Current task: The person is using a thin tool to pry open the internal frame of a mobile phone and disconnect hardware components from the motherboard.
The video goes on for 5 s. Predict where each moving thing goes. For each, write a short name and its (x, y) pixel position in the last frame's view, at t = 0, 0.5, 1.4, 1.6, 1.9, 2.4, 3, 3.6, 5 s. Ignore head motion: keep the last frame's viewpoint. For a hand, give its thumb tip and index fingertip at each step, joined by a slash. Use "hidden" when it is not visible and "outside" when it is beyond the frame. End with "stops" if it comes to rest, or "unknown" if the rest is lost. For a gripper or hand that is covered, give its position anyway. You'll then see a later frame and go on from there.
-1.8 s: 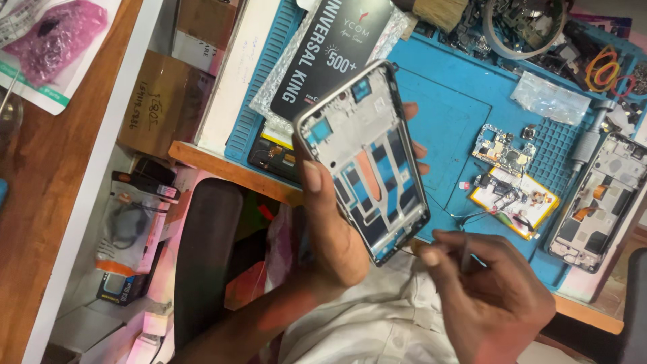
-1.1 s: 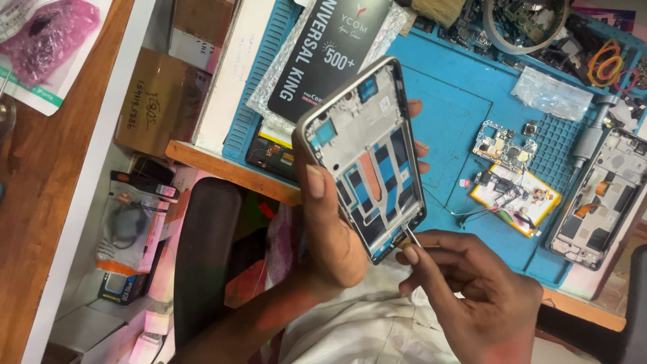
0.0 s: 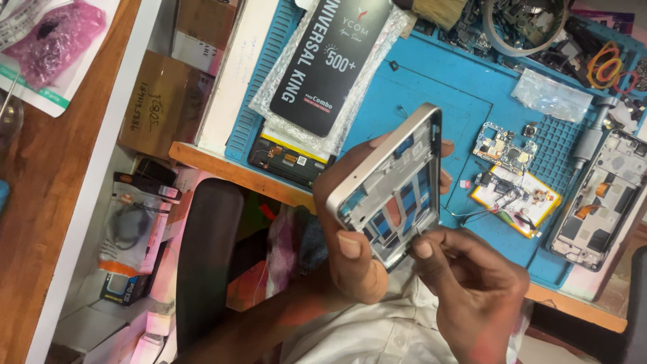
silver phone mid-frame: (390, 188) (377, 187) (391, 189) (396, 193) (396, 191) (392, 188) (395, 192) (386, 171) (388, 170)
thin metal tweezers: (423, 239) hidden hidden hidden hidden (467, 287) hidden hidden (566, 291)
clear blue-tinted plastic film: (397, 212) (398, 209) (418, 214) (418, 217) (416, 216) (414, 207) (412, 214) (382, 211) (497, 197)
left hand: (347, 245)/(415, 137) (333, 244)/(401, 136) (343, 211)/(395, 129) (357, 221)/(407, 146) (353, 214)/(395, 138) (352, 238)/(406, 140) (381, 258)/(396, 132) (325, 151)/(413, 142) (330, 112)/(422, 112)
right hand: (422, 246)/(425, 236) (422, 243)/(431, 229) (418, 251)/(434, 242) (411, 259)/(426, 252) (418, 258)/(433, 252) (425, 245)/(438, 231) (431, 243)/(439, 237) (390, 281)/(402, 261) (531, 252)/(521, 257)

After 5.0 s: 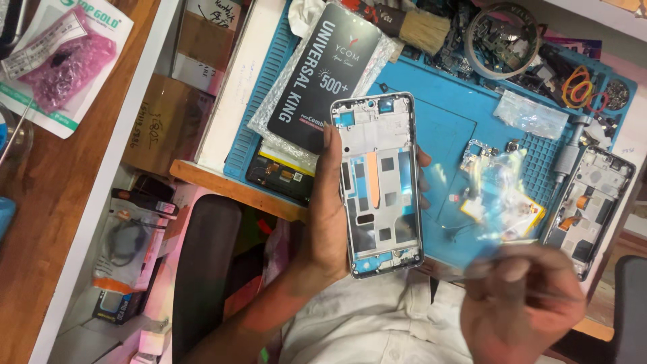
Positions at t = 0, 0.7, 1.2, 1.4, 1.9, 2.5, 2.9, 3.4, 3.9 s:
silver phone mid-frame: (378, 184) (423, 225) (428, 229) (424, 231) (421, 235) (419, 231) (415, 232) (430, 248) (426, 250)
thin metal tweezers: (546, 294) (624, 328) (592, 302) (584, 292) (565, 270) (559, 269) (552, 267) (532, 259) (546, 276)
clear blue-tinted plastic film: (480, 207) (511, 229) (504, 222) (493, 235) (490, 237) (496, 224) (489, 228) (503, 238) (501, 240)
left hand: (323, 131)/(408, 130) (418, 212)/(455, 211) (427, 220)/(465, 216) (425, 210)/(465, 219) (409, 186)/(462, 223) (410, 177)/(459, 214) (404, 170)/(470, 193) (432, 215)/(478, 247) (447, 235)/(464, 251)
right hand: (513, 258)/(504, 264) (552, 263)/(558, 254) (526, 262)/(524, 247) (523, 253)/(525, 239) (522, 238)/(524, 224) (510, 234)/(528, 202) (502, 238)/(514, 216) (510, 242)/(515, 224) (530, 229)/(520, 228)

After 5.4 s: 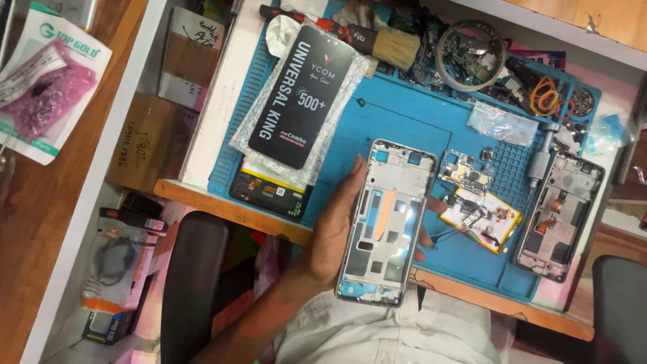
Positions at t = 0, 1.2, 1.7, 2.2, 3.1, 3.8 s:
silver phone mid-frame: (386, 222) (402, 257) (389, 244) (419, 261) (428, 274) (425, 275)
thin metal tweezers: hidden hidden hidden (505, 262) (461, 272) (464, 282)
left hand: (357, 161)/(426, 168) (379, 194)/(418, 149) (363, 184)/(394, 155) (406, 213)/(442, 184) (422, 237)/(461, 208) (427, 236)/(459, 204)
right hand: (592, 176)/(590, 158) (507, 209)/(518, 202) (527, 182)/(537, 174) (478, 231)/(481, 214) (444, 262)/(442, 248) (445, 260)/(442, 245)

